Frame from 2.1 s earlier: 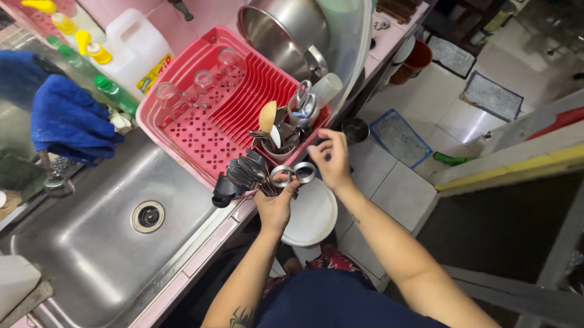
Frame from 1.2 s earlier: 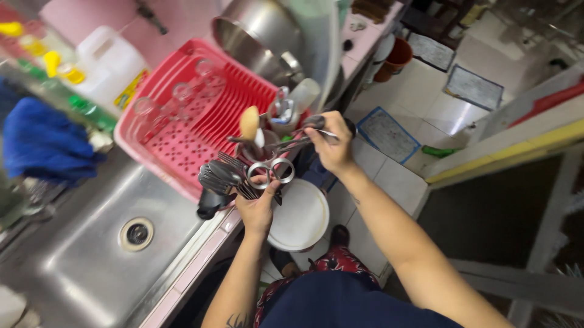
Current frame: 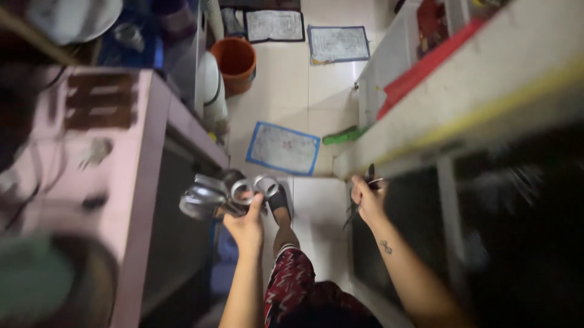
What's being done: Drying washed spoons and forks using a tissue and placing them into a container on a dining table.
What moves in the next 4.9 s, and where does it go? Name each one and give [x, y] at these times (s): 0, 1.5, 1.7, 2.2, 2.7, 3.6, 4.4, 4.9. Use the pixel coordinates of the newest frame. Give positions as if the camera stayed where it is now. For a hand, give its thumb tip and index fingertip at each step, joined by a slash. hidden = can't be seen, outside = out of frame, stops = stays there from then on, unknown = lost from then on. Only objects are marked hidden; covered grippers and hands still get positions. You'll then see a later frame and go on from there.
bunch of spoons and forks: [208, 199] outside outside outside outside outside outside outside
metal scissors: [255, 188] [363, 23] outside outside outside outside outside outside
small steel spoon: [367, 182] [385, 88] [411, 46] outside outside hidden hidden [534, 28]
left hand: [259, 197]/[251, 195] [352, 57]/[352, 52] [381, 26]/[381, 21] outside outside outside outside [540, 2]/[540, 2]
right hand: [355, 179]/[365, 185] [376, 80]/[377, 88] [398, 38]/[401, 41] outside outside [537, 9]/[536, 9] [546, 2]/[537, 11] [531, 25]/[525, 22]

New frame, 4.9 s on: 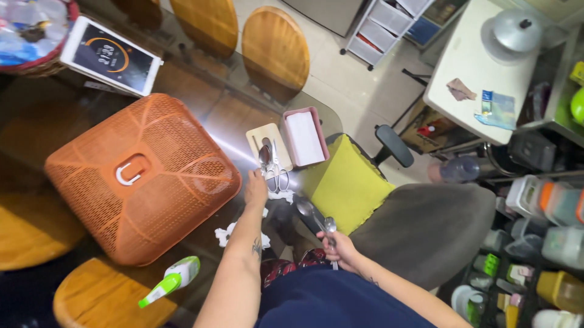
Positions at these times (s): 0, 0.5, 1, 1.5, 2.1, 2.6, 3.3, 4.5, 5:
bunch of spoons and forks: [266, 161] [268, 161] [267, 174] stops
small steel spoon: [331, 232] [325, 208] [304, 198] [290, 202] [329, 204] [305, 189] [254, 220] [260, 222] [273, 279]
large steel spoon: hidden [309, 186] [293, 175] [277, 168] [268, 169] [266, 178] [266, 178] hidden hidden
large steel spoon: hidden hidden [286, 169] [273, 171] [265, 167] [260, 173] [260, 173] hidden hidden
white tissue sheet: hidden hidden hidden hidden hidden [310, 143] [307, 144] [283, 192] [257, 261]
left hand: [264, 178]/[260, 173] [267, 182]/[257, 169] [267, 181]/[259, 171] [278, 184]/[280, 184] [262, 185]/[259, 180] [303, 193]/[303, 192] [255, 220]/[266, 220] [261, 237]/[269, 226] [273, 289]/[279, 283]
right hand: [327, 233]/[320, 236] [319, 207]/[312, 208] [296, 197]/[290, 199] [282, 198]/[277, 203] [327, 198]/[318, 198] [303, 196]/[301, 196] [300, 163]/[307, 156] [300, 193]/[299, 193] [272, 258]/[272, 249]

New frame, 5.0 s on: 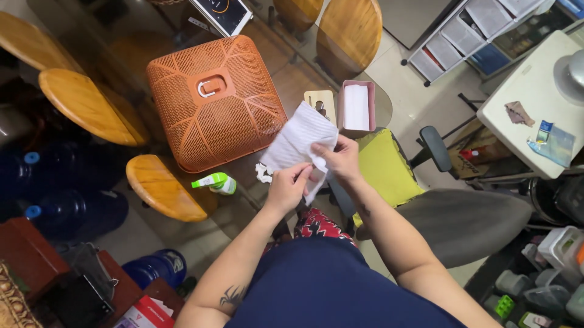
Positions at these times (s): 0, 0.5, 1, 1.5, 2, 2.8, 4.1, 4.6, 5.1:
small steel spoon: [310, 164] [329, 162] [356, 146] [348, 148] [330, 150] [250, 190] [282, 151] [302, 159] [331, 180]
large steel spoon: hidden hidden hidden hidden hidden hidden [312, 134] [333, 130] [355, 145]
white tissue sheet: [301, 146] [319, 147] [353, 164] [351, 178] [344, 191] [331, 134] [335, 105] [336, 166] [342, 178]
left hand: [310, 169]/[314, 170] [327, 170]/[329, 165] [355, 150]/[349, 139] [353, 142]/[354, 134] [334, 146]/[338, 139] [250, 171]/[269, 162] [298, 155]/[298, 152] [325, 155]/[328, 160] [337, 168]/[334, 171]
right hand: [315, 147]/[316, 141] [340, 139]/[332, 148] [361, 144]/[352, 146] [355, 168]/[348, 167] [350, 180]/[342, 177] [335, 122]/[332, 120] [335, 110]/[332, 106] [348, 154]/[334, 154] [337, 184]/[330, 180]

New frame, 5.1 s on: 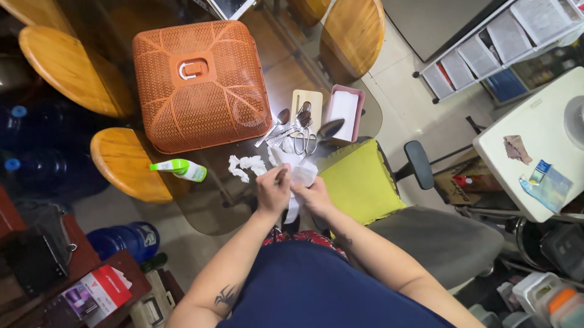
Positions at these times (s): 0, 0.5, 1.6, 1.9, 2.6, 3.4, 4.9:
small steel spoon: [280, 177] [275, 170] [271, 178] [272, 186] hidden hidden [204, 183]
large steel spoon: [315, 146] [323, 146] [313, 145] [308, 153] [311, 154] [305, 162] [207, 188]
white tissue sheet: [297, 178] [302, 165] [303, 163] [321, 146] [315, 146] [308, 150] [302, 145]
left hand: [287, 166]/[286, 169] [292, 172]/[290, 175] [289, 178]/[288, 184] [288, 185]/[285, 191] [301, 179]/[299, 190] [293, 186]/[287, 195] [214, 184]/[211, 194]
right hand: [292, 183]/[288, 178] [300, 166]/[295, 166] [299, 156]/[298, 153] [320, 138]/[319, 131] [318, 151]/[317, 139] [314, 143]/[315, 139] [292, 117]/[297, 112]

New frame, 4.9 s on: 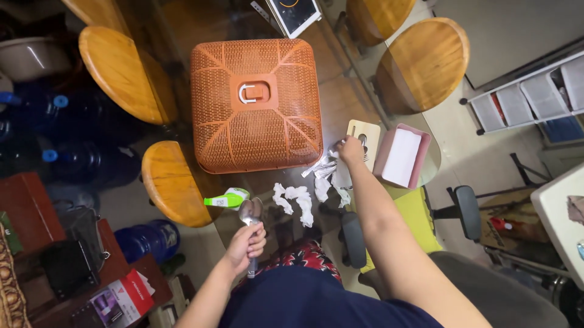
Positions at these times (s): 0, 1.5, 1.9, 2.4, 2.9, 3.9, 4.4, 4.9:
small steel spoon: [249, 221] [330, 209] [340, 216] [343, 221] [355, 229] [318, 239] [313, 237] [309, 234]
large steel spoon: [252, 228] [337, 208] [346, 214] [350, 218] [361, 225] [329, 223] [308, 217] [321, 219]
large steel spoon: [334, 153] [380, 190] [394, 202] [397, 207] [401, 194] [370, 193] [349, 190] [362, 197]
large steel spoon: [325, 158] [378, 197] [389, 206] [388, 205] [386, 199] [352, 195] [333, 191] [345, 193]
white tissue sheet: [343, 177] [381, 227] [380, 239] [373, 242] [371, 226] [353, 194] [354, 196] [371, 192]
left hand: [260, 224]/[256, 235] [354, 221]/[355, 220] [362, 228]/[360, 229] [364, 235]/[360, 218] [373, 239]/[369, 223] [331, 230]/[329, 224] [308, 223]/[308, 221] [318, 228]/[320, 218]
right hand: [337, 146]/[342, 141] [392, 209]/[394, 199] [377, 242]/[373, 223] [383, 227]/[378, 219] [378, 226]/[374, 217] [359, 194]/[353, 184] [361, 198]/[359, 184] [367, 190]/[372, 183]

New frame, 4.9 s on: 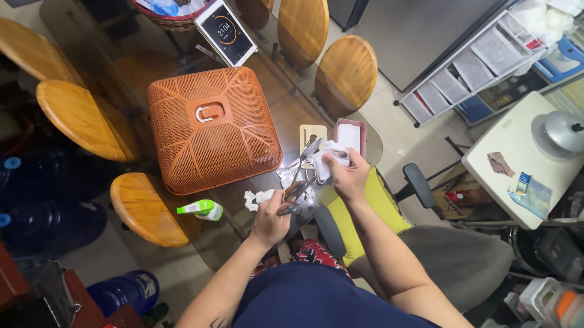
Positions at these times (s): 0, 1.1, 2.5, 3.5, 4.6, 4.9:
small steel spoon: [286, 208] [276, 190] [272, 202] [266, 191] [261, 193] [262, 199]
large steel spoon: [293, 192] [292, 185] [279, 199] [272, 187] [268, 189] [270, 194]
large steel spoon: [323, 164] [348, 176] [344, 147] [320, 155] [328, 154] [374, 141]
large steel spoon: [306, 157] [332, 166] [301, 166] [286, 158] [290, 157] [284, 165]
white tissue sheet: [329, 159] [324, 191] [324, 167] [299, 180] [296, 185] [296, 191]
left hand: [292, 200]/[292, 191] [307, 195]/[310, 201] [291, 201]/[295, 211] [281, 188]/[283, 202] [289, 193]/[281, 186] [289, 196]/[289, 191]
right hand: [326, 157]/[328, 152] [330, 198]/[319, 191] [315, 171]/[314, 174] [288, 192]/[288, 188] [322, 163]/[314, 167] [376, 147]/[366, 155]

